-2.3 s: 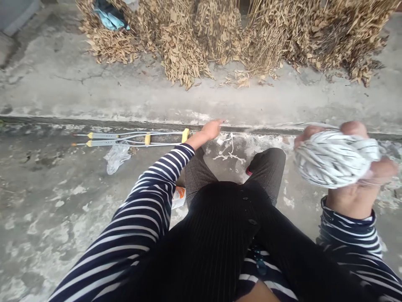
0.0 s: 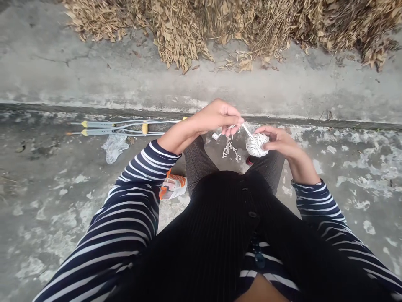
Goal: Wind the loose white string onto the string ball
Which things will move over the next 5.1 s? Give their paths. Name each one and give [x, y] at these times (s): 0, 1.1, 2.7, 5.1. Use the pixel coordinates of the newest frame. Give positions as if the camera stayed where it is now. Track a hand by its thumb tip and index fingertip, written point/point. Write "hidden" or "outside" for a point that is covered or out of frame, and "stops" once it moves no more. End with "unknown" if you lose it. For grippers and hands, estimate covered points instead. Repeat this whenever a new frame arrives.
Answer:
white string ball: [257, 145] [271, 133] [272, 140] hidden
loose white string: [230, 144] [229, 147] [228, 151] [207, 122]
left hand: [247, 123]/[236, 132] [247, 135]/[241, 140] [256, 137]/[258, 133] [196, 88]/[200, 91]
right hand: [261, 148]/[254, 135] [280, 133]/[271, 121] [280, 138]/[271, 128] unknown

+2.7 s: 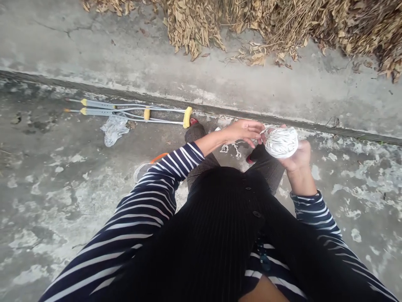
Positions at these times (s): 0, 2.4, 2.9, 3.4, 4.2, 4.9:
white string ball: [281, 142] hidden hidden [377, 87] [361, 105] [361, 111]
loose white string: [234, 148] [213, 115] [244, 118] [233, 107] [216, 92] [229, 80]
left hand: [265, 137]/[266, 133] [207, 78]/[211, 82] [241, 104]/[254, 107] unknown

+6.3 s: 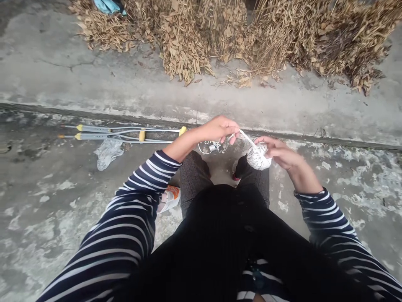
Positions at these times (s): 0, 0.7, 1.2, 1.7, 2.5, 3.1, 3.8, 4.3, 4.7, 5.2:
white string ball: [259, 156] [251, 161] [314, 139] [296, 145] [309, 140] [302, 142] [295, 142] [291, 140] [265, 149] [259, 162]
loose white string: [215, 146] [208, 143] [213, 138] [231, 107] [218, 111] [208, 119] [214, 131] [220, 133] [224, 148] [226, 150]
left hand: [242, 132]/[237, 141] [238, 145]/[224, 143] [211, 141]/[206, 143] [227, 100]/[227, 106] [235, 48]/[235, 58] [201, 62]/[202, 69] [189, 92]/[188, 96] [242, 105]/[240, 110] [243, 131]/[246, 126] [247, 144]/[243, 148]
right hand: [263, 158]/[254, 145] [260, 162]/[244, 148] [319, 141]/[321, 128] [306, 151]/[303, 132] [320, 140]/[313, 126] [315, 145]/[313, 126] [307, 145]/[302, 129] [302, 143]/[296, 127] [275, 149]/[266, 135] [267, 162]/[259, 150]

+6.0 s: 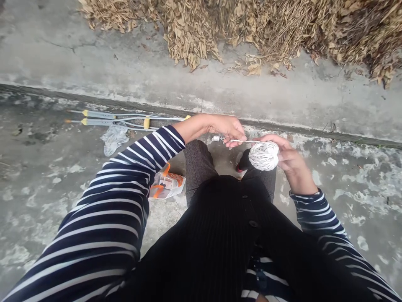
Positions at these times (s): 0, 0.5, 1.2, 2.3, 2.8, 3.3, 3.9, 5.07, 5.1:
white string ball: [264, 156] [272, 147] [303, 137] [297, 126] [260, 132] [268, 122] [257, 148] [264, 101] [260, 103]
loose white string: [223, 139] [224, 139] [226, 137] [222, 138] [222, 129] [224, 136] [224, 138] [229, 150] [228, 150]
left hand: [245, 144]/[237, 142] [242, 141]/[241, 143] [234, 136]/[231, 140] [232, 152]/[232, 157] [252, 139]/[252, 141] [249, 156]/[242, 160] [245, 111]/[241, 117] [251, 132]/[241, 140] [252, 131]/[242, 139]
right hand: [272, 157]/[262, 141] [281, 149]/[275, 132] [313, 141]/[310, 123] [305, 129]/[312, 112] [260, 136]/[270, 122] [260, 126]/[274, 117] [262, 151]/[259, 134] [254, 109]/[262, 94] [253, 112]/[259, 97]

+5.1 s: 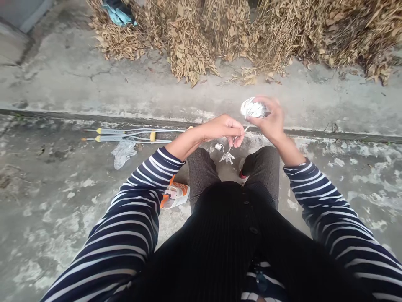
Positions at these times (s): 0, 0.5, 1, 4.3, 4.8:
white string ball: [254, 109] [249, 140] [261, 133] [268, 43] [319, 47]
loose white string: [227, 154] [222, 150] [228, 149] [221, 140] [219, 146]
left hand: [246, 135]/[238, 143] [239, 127]/[235, 133] [240, 129]/[237, 135] [225, 116]/[227, 114] [232, 121]/[231, 131]
right hand: [247, 118]/[252, 104] [252, 142]/[244, 128] [269, 133]/[254, 119] [283, 26]/[273, 16] [334, 40]/[324, 24]

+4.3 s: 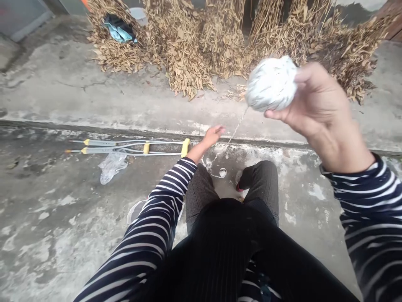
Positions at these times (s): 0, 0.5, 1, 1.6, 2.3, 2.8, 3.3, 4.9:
white string ball: [271, 84] [312, 85] [288, 110] [266, 134] hidden hidden [302, 79] [318, 64]
loose white string: [220, 155] [220, 164] [213, 159] [228, 167] [220, 165] [219, 151] [240, 188] [214, 164]
left hand: [224, 132]/[225, 130] [233, 140]/[231, 148] [221, 134]/[219, 132] [239, 145]/[240, 152] [222, 140]/[222, 146] [217, 126]/[217, 130] [246, 137]/[247, 127] [225, 131]/[226, 124]
right hand: [286, 76]/[274, 62] [325, 82]/[315, 67] unknown

